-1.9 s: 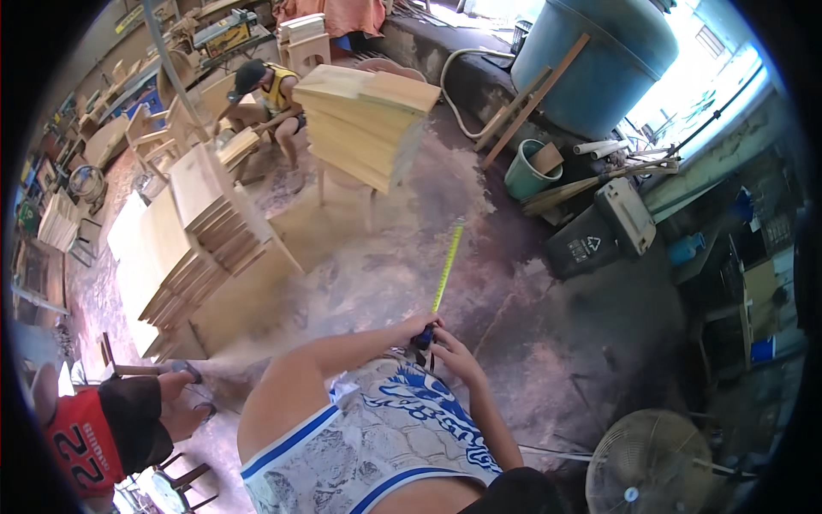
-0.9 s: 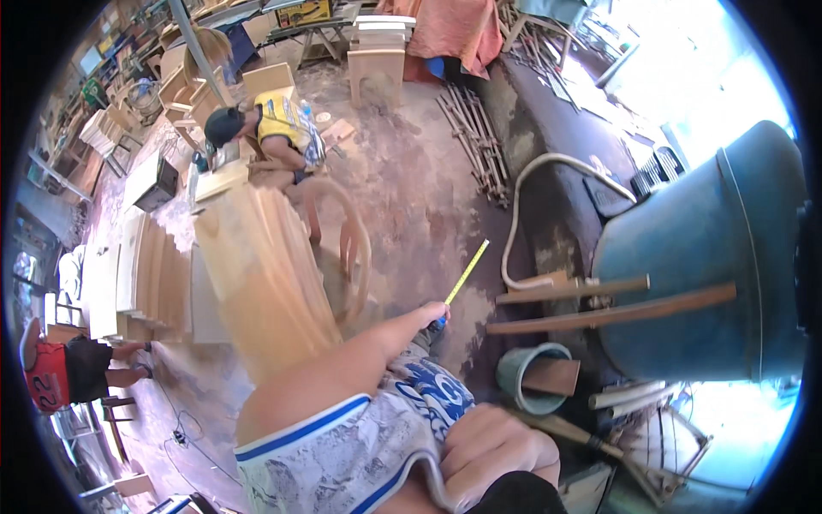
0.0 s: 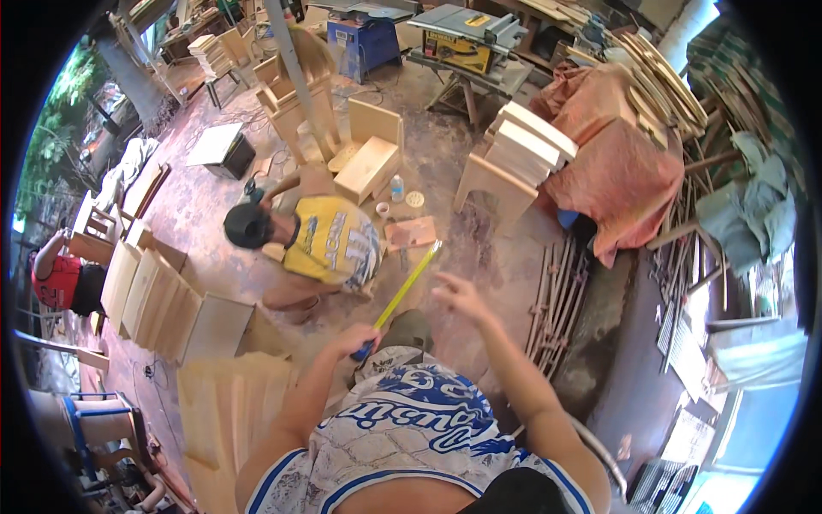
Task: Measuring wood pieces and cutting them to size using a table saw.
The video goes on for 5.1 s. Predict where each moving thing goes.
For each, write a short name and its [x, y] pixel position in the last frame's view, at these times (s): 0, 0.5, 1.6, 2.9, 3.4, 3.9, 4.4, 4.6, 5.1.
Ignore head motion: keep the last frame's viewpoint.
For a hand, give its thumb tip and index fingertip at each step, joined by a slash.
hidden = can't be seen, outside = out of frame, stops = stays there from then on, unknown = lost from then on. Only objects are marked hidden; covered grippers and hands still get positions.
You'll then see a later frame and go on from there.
blue tape measure with yellow blade: [363, 348] [414, 149] [394, 17] [403, 18] [404, 19] [401, 20] [415, 9] [420, 8] [428, 10]
left hand: [380, 328]/[376, 342] [432, 150]/[422, 158] [402, 16]/[398, 20] [412, 15]/[411, 17] [413, 16]/[411, 19] [410, 17]/[409, 21] [420, 9]/[416, 11] [425, 9]/[421, 10] [434, 11]/[429, 12]
right hand: [438, 285]/[438, 275] [492, 132]/[492, 139] [459, 62]/[456, 64] [415, 69]/[416, 73] [420, 66]/[420, 69] [485, 73]/[485, 73] [510, 68]/[509, 68] [504, 71]/[502, 72] [476, 57]/[474, 59]

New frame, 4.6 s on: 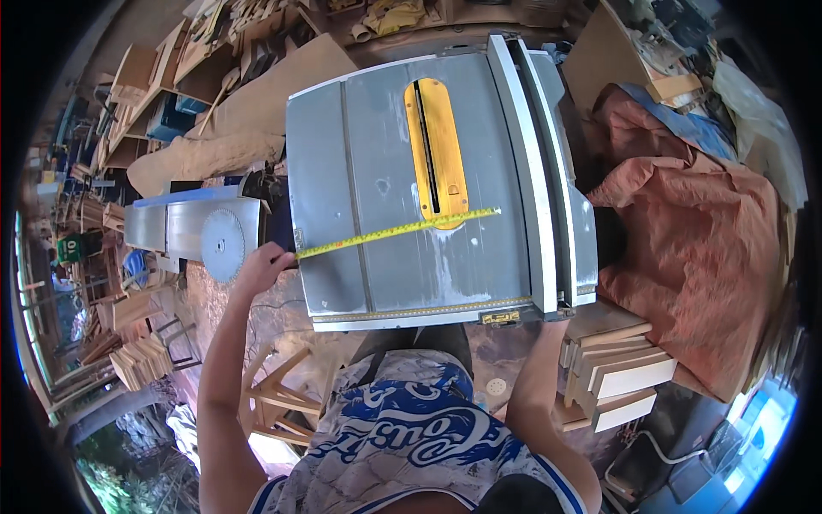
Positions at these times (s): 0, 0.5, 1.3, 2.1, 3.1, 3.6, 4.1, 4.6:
blue tape measure with yellow blade: [277, 261] [295, 237] [299, 221] [312, 235] [314, 247] [316, 248] [318, 253] [606, 402]
left hand: [290, 254]/[282, 257] [306, 225]/[295, 230] [315, 219]/[303, 222] [322, 233]/[314, 235] [324, 242]/[318, 244] [325, 243]/[318, 245] [340, 248]/[335, 237] [538, 381]/[548, 364]
right hand: [568, 282]/[560, 272] [520, 323]/[515, 324] [510, 317]/[511, 322] [508, 309]/[510, 309] [511, 307]/[513, 307] [512, 308]/[514, 308] [436, 351]/[447, 330] [594, 370]/[605, 358]

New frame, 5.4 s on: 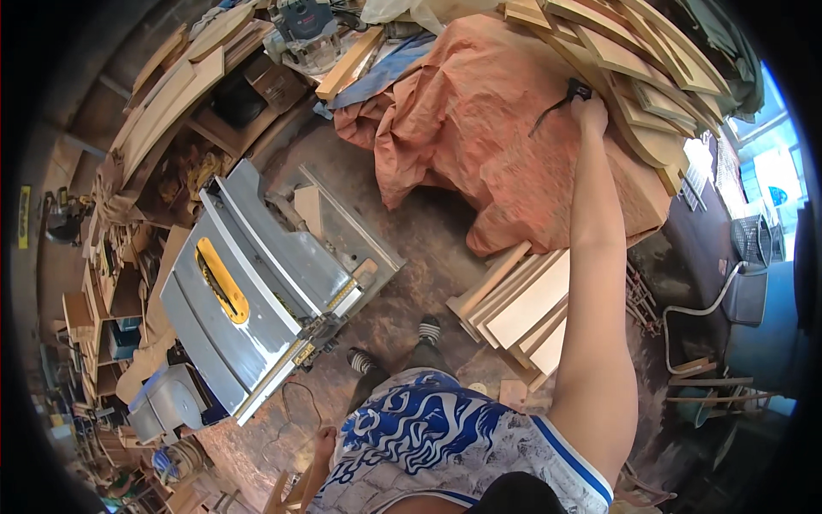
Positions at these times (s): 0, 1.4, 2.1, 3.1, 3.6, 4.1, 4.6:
blue tape measure with yellow blade: [579, 91] hidden [540, 112] stops
pale rectangular wooden board: [530, 301] [482, 345] [268, 341] [285, 305] [272, 324] [270, 331] [265, 335]
silver table saw rip fence: [259, 257] [259, 257] [259, 257] [258, 244] [258, 256] [252, 260] [247, 269]
left hand: [333, 423]/[336, 426] [341, 380]/[344, 378] [270, 366]/[262, 346] [287, 329]/[266, 313] [276, 349]/[254, 335] [279, 355]/[256, 342] [275, 357]/[252, 345]
right hand: [577, 92]/[590, 89] [501, 380]/[490, 359] [291, 383]/[287, 354] [315, 313]/[314, 289] [319, 329]/[318, 299] [318, 339]/[312, 307] [311, 345]/[303, 312]

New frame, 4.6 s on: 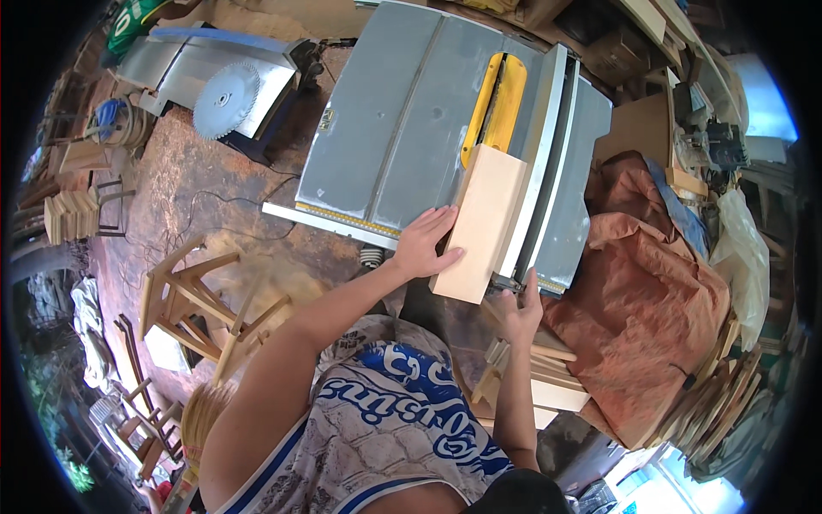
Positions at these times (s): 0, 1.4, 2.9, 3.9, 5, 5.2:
pale rectangular wooden board: [480, 224] [438, 131] [465, 115] [465, 114] [453, 110] [461, 114]
left hand: [459, 248]/[454, 206] [395, 189]/[393, 159] [425, 165]/[427, 134] [418, 165]/[419, 135] stops
right hand: [504, 291]/[533, 266] [412, 217]/[408, 203] [387, 246]/[399, 239] [386, 249]/[389, 244] [383, 252]/[381, 249] [381, 250]/[379, 249]

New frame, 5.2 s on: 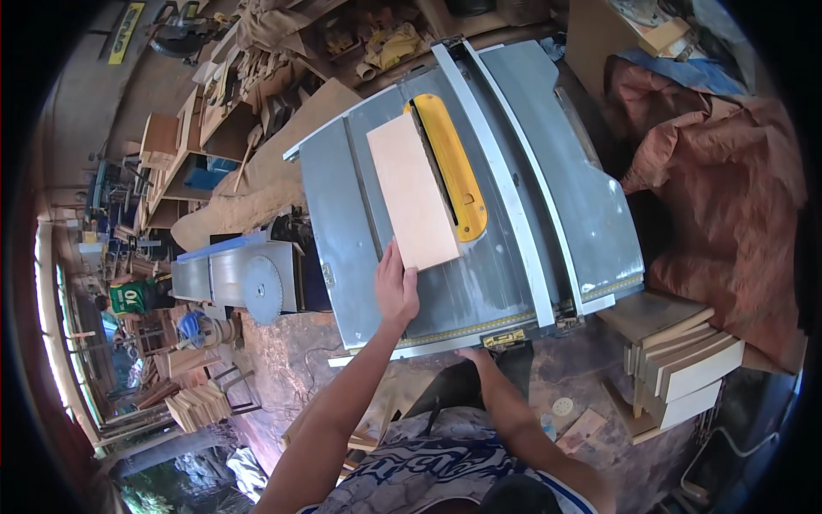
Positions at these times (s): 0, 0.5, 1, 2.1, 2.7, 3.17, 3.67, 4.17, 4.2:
pale rectangular wooden board: [412, 193] [423, 184] [405, 192] [510, 291] [502, 286] [499, 280] stops
left hand: [409, 266]/[396, 238] [419, 251]/[400, 222] [427, 248]/[403, 219] [499, 341]/[477, 295] [495, 338]/[472, 291] [493, 334]/[470, 288] stops
right hand: [461, 339]/[462, 337] [476, 322]/[477, 334] [487, 319]/[492, 320] [542, 367]/[555, 338] [506, 314]/[515, 298] [504, 308]/[512, 294] [526, 304]/[521, 296] [566, 303]/[547, 297] [573, 302]/[553, 296]

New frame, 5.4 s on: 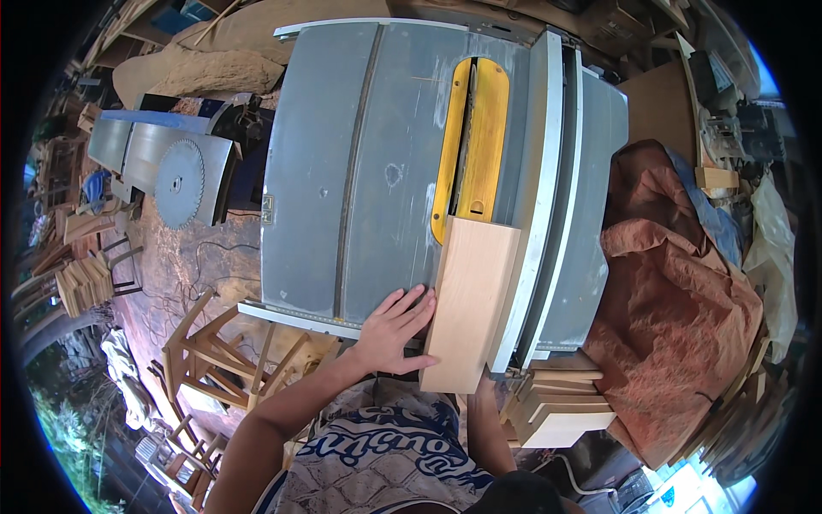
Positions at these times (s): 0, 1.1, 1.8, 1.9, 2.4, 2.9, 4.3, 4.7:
right hand: [495, 333]/[482, 319] [493, 337]/[480, 324] [490, 337]/[479, 324] [490, 337]/[479, 324] [491, 337]/[480, 324] [490, 366]/[480, 348] [555, 285]/[548, 277] [475, 366]/[459, 348]

